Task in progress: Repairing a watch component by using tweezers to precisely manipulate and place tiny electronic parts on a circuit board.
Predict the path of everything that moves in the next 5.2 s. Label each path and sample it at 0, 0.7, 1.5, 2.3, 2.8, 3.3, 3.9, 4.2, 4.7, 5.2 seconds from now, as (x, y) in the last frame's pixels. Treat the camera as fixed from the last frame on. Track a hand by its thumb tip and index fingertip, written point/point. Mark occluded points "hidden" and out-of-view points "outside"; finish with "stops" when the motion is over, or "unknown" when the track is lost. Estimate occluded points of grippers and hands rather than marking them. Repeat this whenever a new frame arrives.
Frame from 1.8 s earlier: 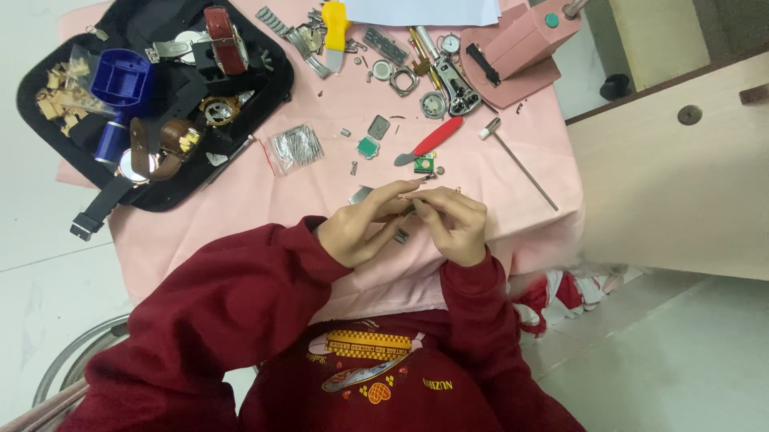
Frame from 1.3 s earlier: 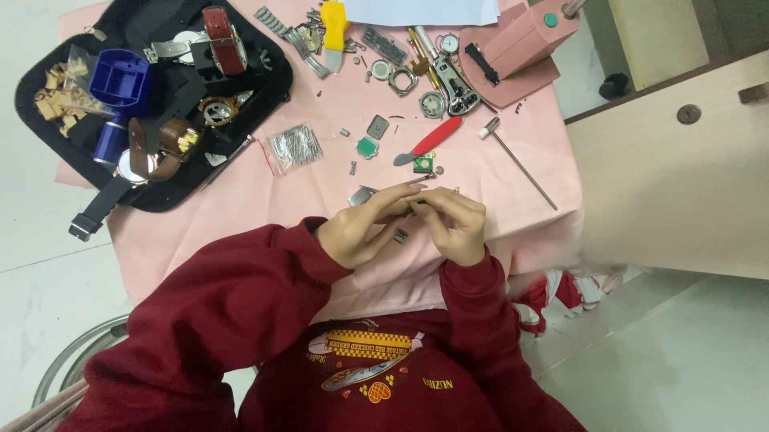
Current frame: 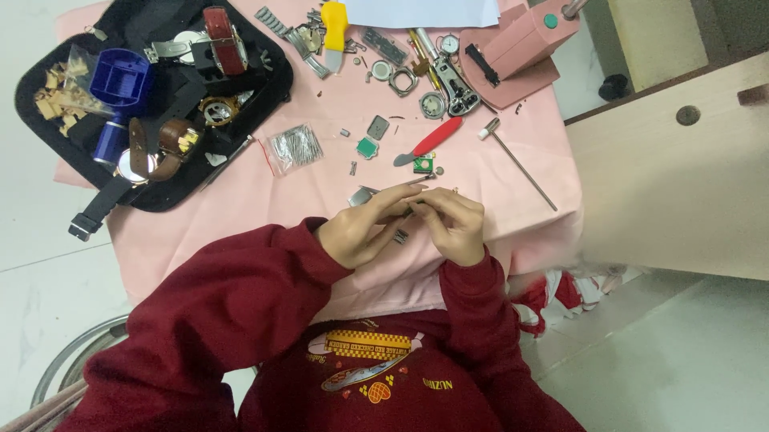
small green circuit board: (411, 209) (411, 208) (413, 205) (414, 204) (411, 207) (413, 203) (410, 205) (411, 201) (403, 200) (396, 204)
left hand: (408, 216)/(426, 180) (406, 217)/(425, 182) (402, 217)/(419, 180) (405, 218)/(423, 181) (405, 218)/(423, 180) (405, 218)/(420, 177) (405, 217)/(420, 178) (402, 215)/(408, 172) (403, 210)/(406, 184) (402, 209)/(411, 198)
right hand: (411, 201)/(408, 202) (412, 201)/(408, 201) (408, 200)/(404, 199) (408, 199)/(405, 199) (413, 197)/(408, 200) (407, 201)/(403, 198) (411, 200)/(406, 200) (418, 195)/(414, 200) (404, 217)/(414, 197) (399, 216)/(410, 200)

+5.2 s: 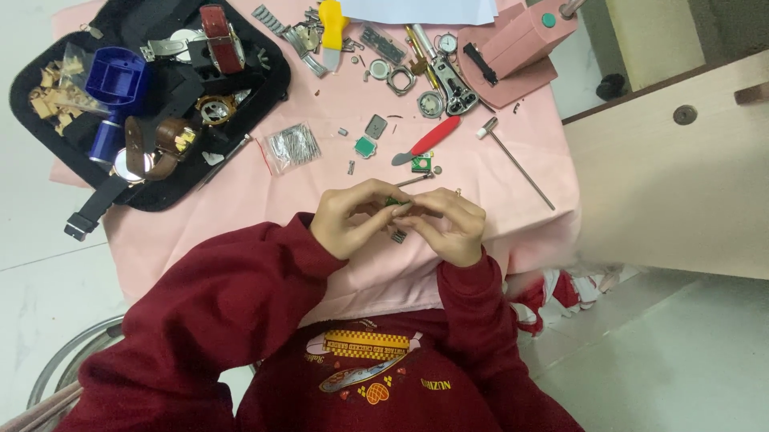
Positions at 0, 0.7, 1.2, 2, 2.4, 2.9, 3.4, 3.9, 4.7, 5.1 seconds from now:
left hand: (400, 209)/(409, 197) (406, 221)/(395, 212) (400, 211)/(390, 214) (384, 198)/(387, 214) (379, 182)/(383, 215) (383, 183)/(389, 215) (387, 183)/(393, 213) (384, 184)/(395, 215) (380, 186)/(395, 213) (387, 187)/(394, 214)
right hand: (397, 216)/(408, 199) (398, 229)/(403, 207) (399, 217)/(406, 215) (400, 193)/(395, 208) (398, 188)/(390, 203) (397, 197)/(391, 210) (394, 202)/(393, 215) (393, 200)/(392, 212) (397, 197)/(393, 209) (386, 206)/(389, 179)

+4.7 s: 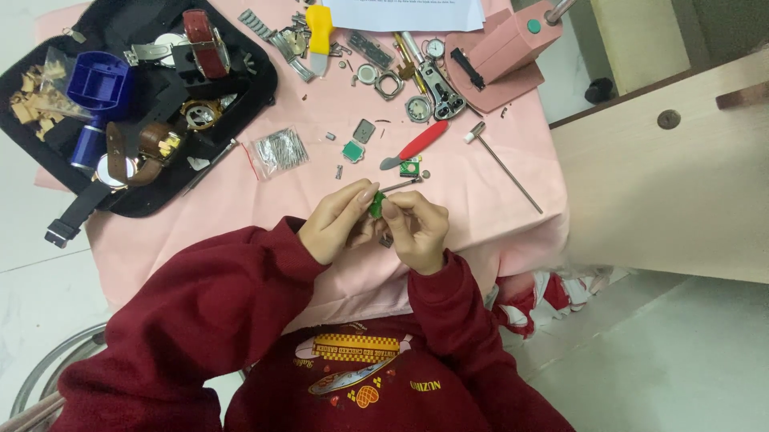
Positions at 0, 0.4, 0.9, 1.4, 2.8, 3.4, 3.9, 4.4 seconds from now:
small green circuit board: (376, 204) (376, 207) (381, 210) (377, 204) (351, 182) (361, 186) (359, 186) (349, 163)
metal tweezers: hidden hidden hidden hidden (394, 207) (420, 186) (421, 185) (393, 176)
left hand: (367, 189)/(382, 216) (373, 191)/(381, 217) (379, 199)/(375, 191) (371, 198)/(374, 195) (352, 173)/(354, 186) (346, 171)/(331, 144) (369, 196)/(364, 173) (339, 154)/(348, 151)
right hand: (384, 200)/(379, 212) (371, 210)/(375, 182) (363, 216)/(377, 185) (364, 212)/(380, 188) (394, 205)/(401, 187) (415, 186)/(416, 176) (420, 185)/(410, 186) (386, 179)/(389, 169)

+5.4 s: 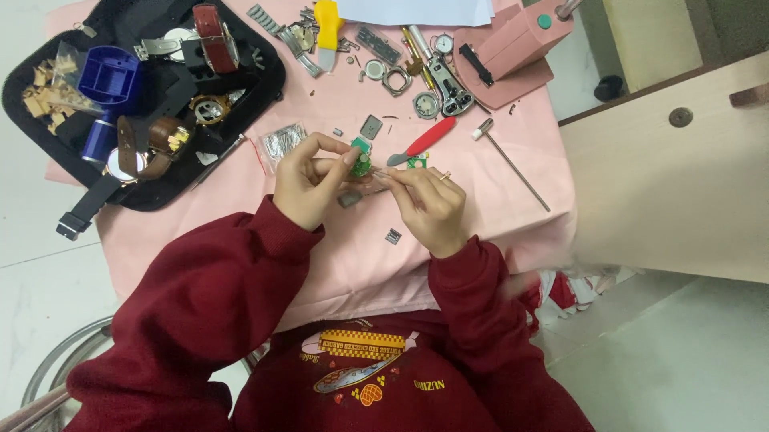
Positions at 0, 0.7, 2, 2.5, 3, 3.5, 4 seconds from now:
metal tweezers: (394, 179) (400, 178) (400, 180) (403, 183) (404, 184) stops
left hand: (353, 156)/(354, 152) (353, 154)/(356, 155) (345, 145)/(348, 143) (358, 155)/(363, 151) (361, 157)/(372, 158) (359, 160)/(370, 160) (358, 171)/(369, 136)

